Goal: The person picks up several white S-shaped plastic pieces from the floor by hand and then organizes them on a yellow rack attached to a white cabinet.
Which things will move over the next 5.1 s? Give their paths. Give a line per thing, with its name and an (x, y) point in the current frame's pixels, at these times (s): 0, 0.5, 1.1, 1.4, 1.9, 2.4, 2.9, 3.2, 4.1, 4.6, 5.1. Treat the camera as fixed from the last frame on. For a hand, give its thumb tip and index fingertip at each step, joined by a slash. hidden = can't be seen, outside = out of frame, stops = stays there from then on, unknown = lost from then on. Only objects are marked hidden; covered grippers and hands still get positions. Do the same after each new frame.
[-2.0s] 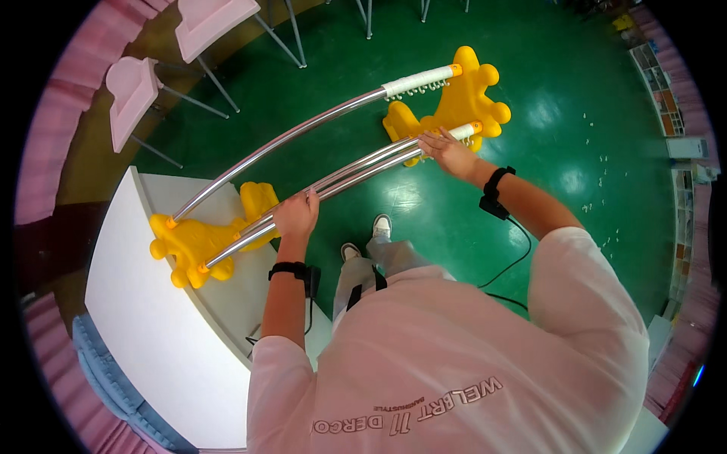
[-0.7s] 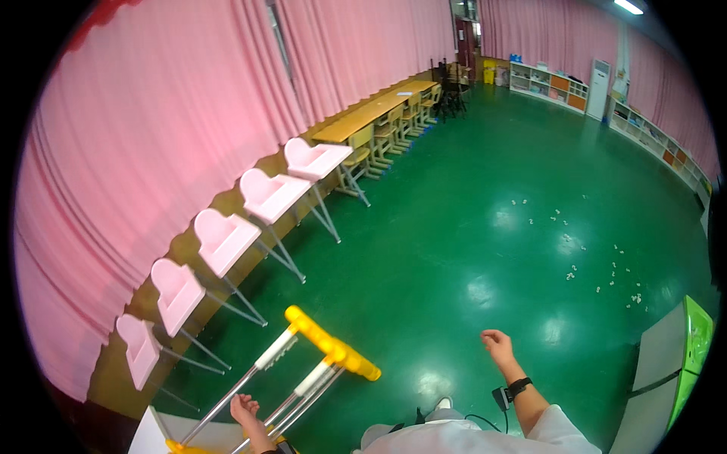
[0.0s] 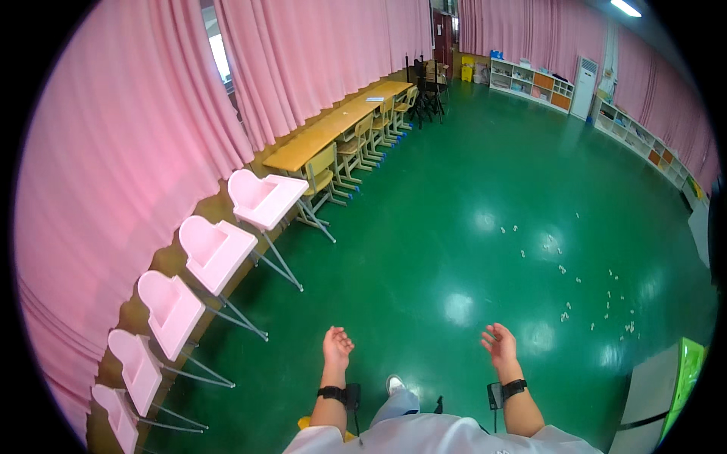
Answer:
white S-shaped hook: hidden (346, 116) (346, 116) (346, 116) (346, 116) (340, 131) (332, 154) (326, 173) (426, 332) outside outside
left hand: (330, 327)/(339, 331) (318, 230)/(324, 234) (316, 174)/(321, 176) (306, 152)/(311, 153) (296, 168)/(300, 168) (352, 177)/(354, 176) (384, 200)/(383, 202) (372, 204)/(368, 205) (421, 344)/(414, 347) outside outside
right hand: (497, 328)/(493, 324) (484, 232)/(481, 232) (403, 137)/(401, 139) (380, 122)/(379, 124) (349, 123)/(351, 121) (350, 135)/(349, 135) (329, 140)/(329, 142) (326, 173)/(324, 177) (418, 331)/(416, 339) outside outside

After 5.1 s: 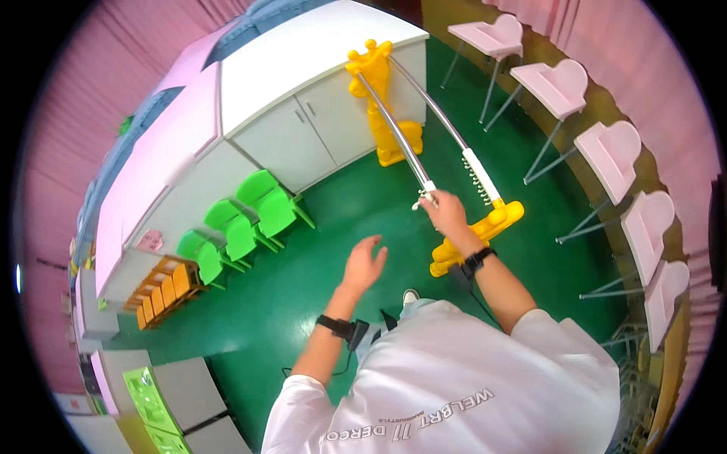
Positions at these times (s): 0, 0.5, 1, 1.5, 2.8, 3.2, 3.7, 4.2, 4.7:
white S-shaped hook: (421, 201) (432, 185) (431, 195) hidden hidden hidden hidden hidden hidden
left hand: (385, 250)/(379, 237) (410, 173)/(422, 157) (410, 171)/(427, 162) (404, 169)/(426, 162) (437, 387)/(433, 384) outside outside outside outside
right hand: (421, 203)/(430, 204) (432, 182)/(442, 187) (434, 198)/(437, 201) (430, 198)/(438, 193) (282, 418)/(283, 418) (255, 436)/(255, 433) outside outside outside

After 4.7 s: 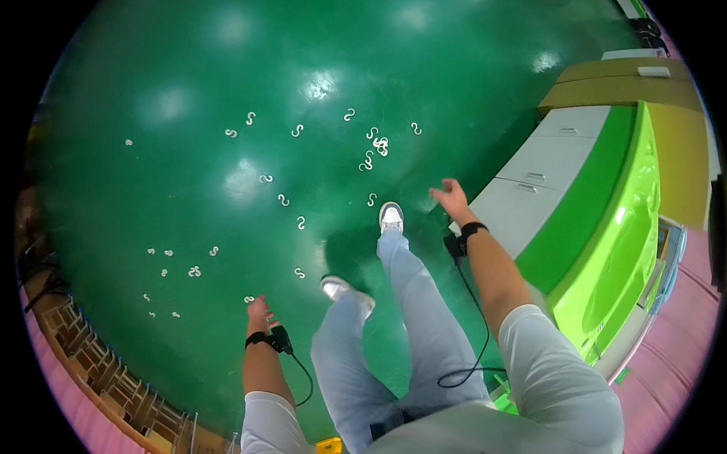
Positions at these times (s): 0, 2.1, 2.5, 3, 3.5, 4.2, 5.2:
bunch of white S-shaped hooks: hidden (321, 198) (377, 194) (386, 194) (356, 191) (350, 184) (326, 176)
small clump of white S-shaped hooks: (381, 144) (349, 169) (377, 137) (367, 139) (374, 149) hidden hidden
white S-shaped hook: (416, 128) (416, 128) (416, 128) (373, 129) hidden hidden hidden
left hand: (263, 295)/(262, 299) (325, 203)/(321, 199) (373, 201)/(373, 196) (382, 202)/(382, 195) (353, 183)/(358, 185) (345, 172)/(352, 168) (323, 165)/(331, 164)
right hand: (431, 190)/(443, 182) (355, 172)/(353, 166) (379, 141)/(381, 136) (368, 146)/(364, 129) (371, 155)/(373, 145) (356, 190)/(350, 168) (361, 159)/(362, 154)

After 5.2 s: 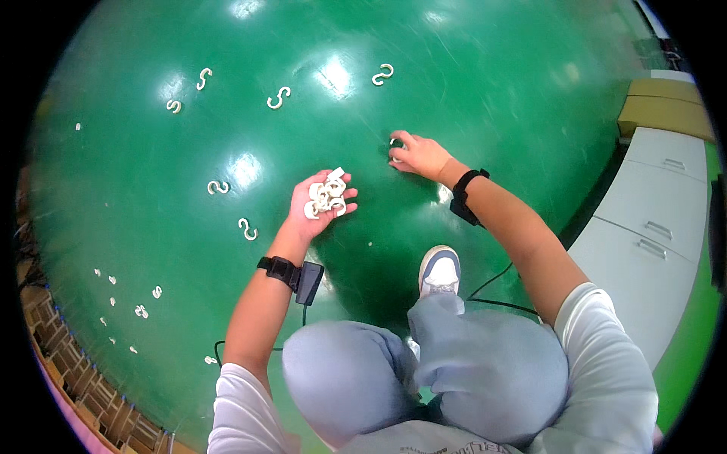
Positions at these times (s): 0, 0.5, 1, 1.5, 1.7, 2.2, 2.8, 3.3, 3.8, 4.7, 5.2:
bunch of white S-shaped hooks: (326, 195) (335, 196) (318, 208) (288, 218) (279, 235) (261, 268) (252, 299) (254, 296) (251, 282) outside hidden
tangled pair of white S-shaped hooks: (395, 148) (352, 159) hidden hidden hidden hidden hidden hidden hidden hidden hidden
white S-shaped hook: (383, 74) (383, 74) (383, 74) (387, 73) (325, 94) hidden hidden hidden hidden hidden hidden
white S-shaped hook: (278, 98) (278, 98) (278, 98) (278, 98) (278, 98) (286, 122) hidden hidden hidden hidden hidden
left hand: (323, 173)/(338, 172) (329, 174)/(345, 172) (308, 174)/(323, 165) (270, 203)/(284, 190) (260, 220)/(272, 205) (242, 260)/(246, 246) (233, 293)/(235, 279) (235, 290)/(237, 276) (231, 275)/(233, 261) outside outside
right hand: (394, 166)/(396, 156) (348, 182)/(345, 168) (321, 226)/(309, 210) (375, 88)/(375, 74) (324, 103)/(319, 85) (298, 122)/(287, 117) (241, 190)/(231, 185) (255, 242)/(245, 234) (245, 234)/(239, 231) unknown

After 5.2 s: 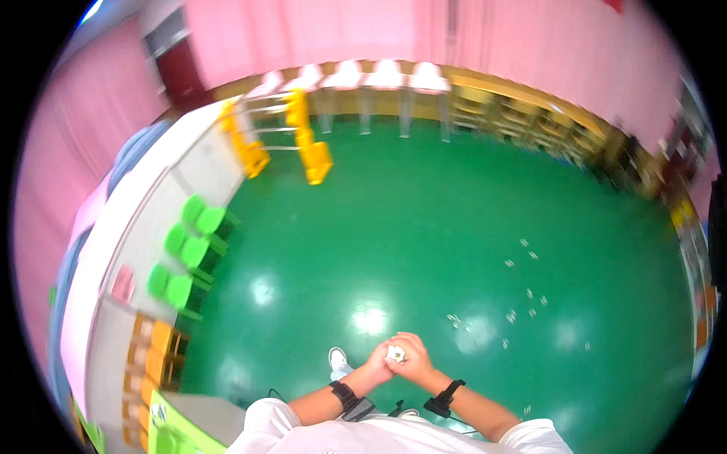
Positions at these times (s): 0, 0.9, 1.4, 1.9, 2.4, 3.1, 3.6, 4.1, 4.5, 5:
bunch of white S-shaped hooks: (395, 354) (246, 217) (210, 176) (183, 145) (166, 144) (166, 141) (166, 141) hidden hidden hidden
left hand: (392, 342)/(398, 343) (242, 209)/(247, 206) (208, 177)/(212, 172) (182, 145)/(185, 142) (162, 145)/(166, 145) (161, 145)/(155, 147) (172, 195)/(172, 200) (263, 202)/(265, 204) (329, 179)/(329, 181) (355, 182)/(352, 190)
right hand: (385, 361)/(389, 346) (235, 215)/(237, 207) (201, 172)/(202, 167) (178, 141)/(179, 136) (165, 137)/(165, 137) (169, 137)/(168, 140) (176, 133)/(177, 134) (136, 215)/(136, 219) (176, 297)/(178, 299) (332, 319)/(332, 321)

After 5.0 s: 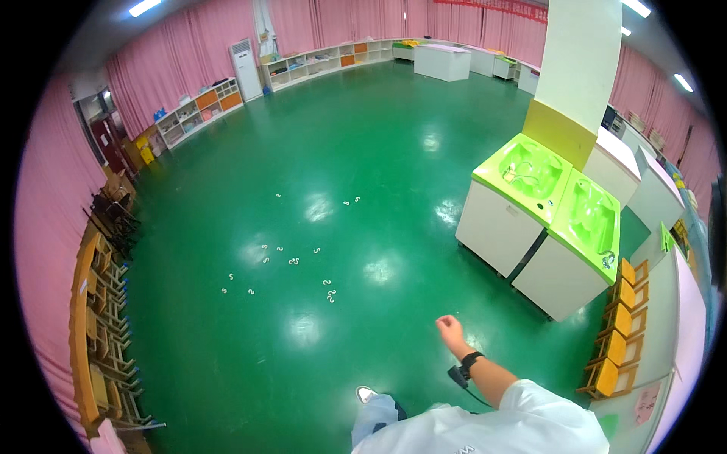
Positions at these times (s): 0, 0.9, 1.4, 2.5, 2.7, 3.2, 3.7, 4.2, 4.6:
white S-shaped hook: (327, 281) (327, 281) (327, 281) (327, 281) (327, 281) (326, 285) (297, 267) (304, 269) (305, 275)
white S-shaped hook: (332, 293) (332, 293) (332, 293) (317, 291) (314, 256) stops
white S-shaped hook: (331, 299) (331, 299) (331, 299) (320, 292) (313, 291) (306, 297) (296, 265) (302, 268) (304, 274)
left hand: outside (233, 347)/(238, 354) (255, 328)/(255, 331) (316, 299)/(322, 303) (315, 290)/(320, 290) (305, 294)/(309, 296) (297, 264)/(301, 263) (302, 268)/(305, 267) (303, 274)/(306, 273)
right hand: (437, 322)/(438, 322) (383, 258)/(385, 262) (339, 281)/(344, 275) (322, 296)/(321, 292) (313, 293)/(312, 289) (323, 288)/(326, 286) (299, 254)/(301, 251) (320, 267)/(312, 259) (317, 261)/(313, 258)

